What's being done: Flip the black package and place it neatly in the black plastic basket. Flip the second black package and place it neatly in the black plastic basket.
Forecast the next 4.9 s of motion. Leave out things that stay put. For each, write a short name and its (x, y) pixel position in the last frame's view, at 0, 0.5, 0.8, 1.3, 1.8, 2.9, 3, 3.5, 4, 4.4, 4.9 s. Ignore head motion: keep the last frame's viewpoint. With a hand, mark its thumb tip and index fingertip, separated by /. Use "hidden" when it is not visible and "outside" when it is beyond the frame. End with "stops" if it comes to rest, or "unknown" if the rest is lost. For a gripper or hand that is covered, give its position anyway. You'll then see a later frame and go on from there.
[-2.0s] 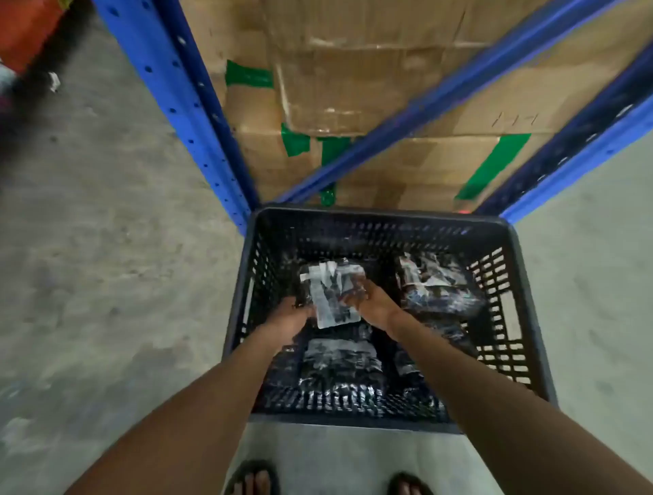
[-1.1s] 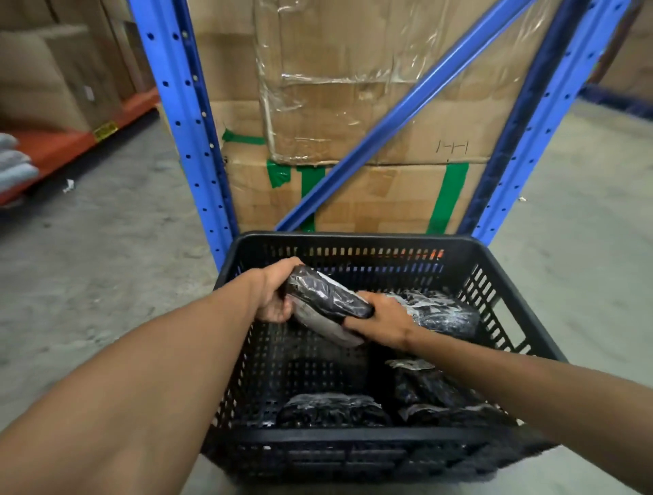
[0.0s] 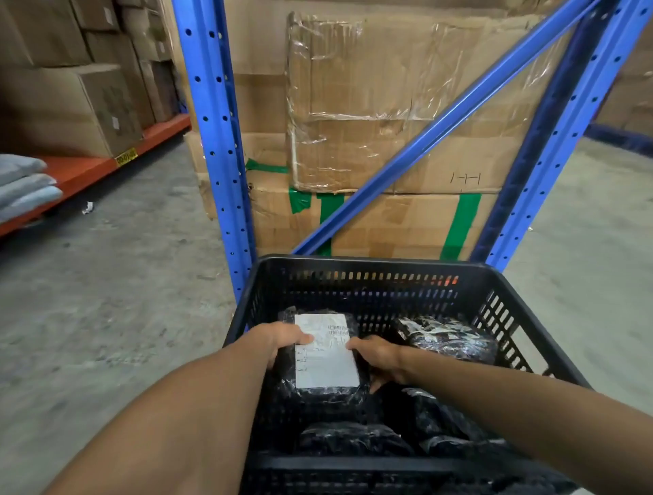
black wrapped package with white label: (321, 354) (320, 375) (320, 375) (325, 409) stops
black wrapped package with white label: (352, 440) (352, 440) (352, 440) (345, 437) (351, 414) (325, 344) (322, 343) (320, 348) (358, 347) stops
black wrapped package with white label: (449, 339) (449, 339) (449, 339) (449, 339) (449, 339) (449, 339) (449, 339) (449, 339) (449, 339) (428, 342) (419, 302)
left hand: (321, 349)/(298, 348) (301, 365)/(285, 355) (307, 359)/(289, 349) unknown
right hand: (347, 342)/(350, 358) (344, 367)/(345, 368) (342, 371)/(353, 362) (350, 439)/(353, 434) (365, 434)/(351, 392) (348, 322)/(345, 333) (344, 331)/(339, 343) (339, 357)/(348, 351) (398, 312)/(395, 301) (459, 374)/(432, 323) (426, 298)/(422, 283)

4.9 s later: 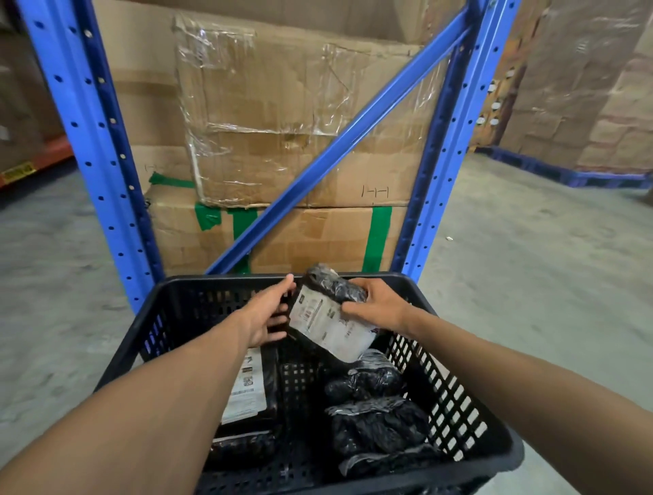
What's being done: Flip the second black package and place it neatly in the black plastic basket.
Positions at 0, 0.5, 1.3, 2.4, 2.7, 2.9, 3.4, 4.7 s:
black wrapped package with white label: (331, 316) (264, 318) (224, 360) (241, 353) stops
black wrapped package with white label: (363, 376) (363, 376) (363, 376) (348, 374) (349, 368) (347, 357) (356, 315) (314, 302)
black wrapped package with white label: (377, 424) (377, 424) (377, 424) (377, 424) (377, 424) (377, 424) (377, 424) (364, 426)
left hand: (296, 276)/(301, 292) (238, 254)/(247, 275) (222, 340)/(213, 339) (337, 364)/(327, 371) (338, 363)/(343, 361) (341, 339)/(339, 349) (315, 260)/(315, 279) (289, 255)/(280, 257)
right hand: (338, 311)/(339, 296) (302, 300)/(292, 303) (246, 365)/(264, 347) (373, 399)/(362, 352) (364, 389)/(354, 351) (358, 381)/(355, 353) (373, 309)/(373, 310) (385, 452)/(362, 402)

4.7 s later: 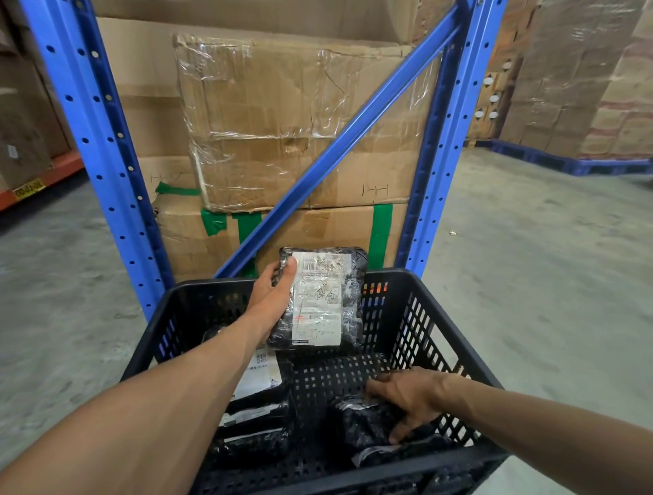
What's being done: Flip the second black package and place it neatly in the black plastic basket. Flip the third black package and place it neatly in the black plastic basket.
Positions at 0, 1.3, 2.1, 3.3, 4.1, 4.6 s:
black wrapped package with white label: (319, 299) (335, 334) (353, 405) (355, 414) stops
black wrapped package with white label: (375, 421) (414, 300) (373, 324) (350, 334) (348, 359) (351, 358)
left hand: (294, 256)/(285, 258) (323, 287)/(291, 295) (324, 351)/(318, 368) (339, 290)/(309, 310) (337, 353)/(300, 351) (334, 354)/(305, 331)
right hand: (396, 443)/(372, 396) (423, 283)/(436, 237) (388, 310)/(394, 273) (374, 317)/(365, 323) (354, 356)/(378, 336) (357, 362)/(374, 339)

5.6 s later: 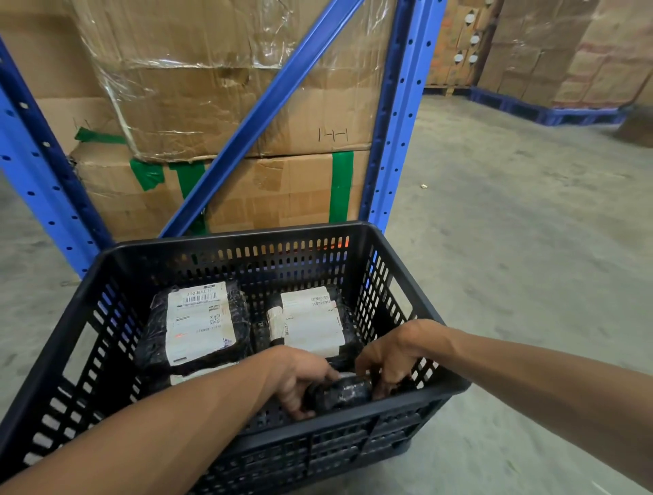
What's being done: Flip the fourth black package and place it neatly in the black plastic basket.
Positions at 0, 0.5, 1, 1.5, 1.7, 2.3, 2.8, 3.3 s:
black wrapped package with white label: (342, 392) (333, 332) (298, 298) (297, 235) (294, 237) (309, 287) (307, 304) (310, 304)
left hand: (341, 382)/(340, 403) (304, 274)/(299, 317) (305, 230)/(276, 274) (266, 194)/(241, 206) (255, 192)/(239, 202) (286, 257)/(250, 258) (292, 296)/(255, 278) (290, 282)/(254, 267)
right hand: (380, 397)/(371, 384) (341, 289)/(342, 302) (314, 247)/(315, 256) (331, 199)/(327, 211) (332, 203)/(326, 216) (338, 249)/(334, 266) (326, 284)/(328, 286) (319, 278)/(338, 259)

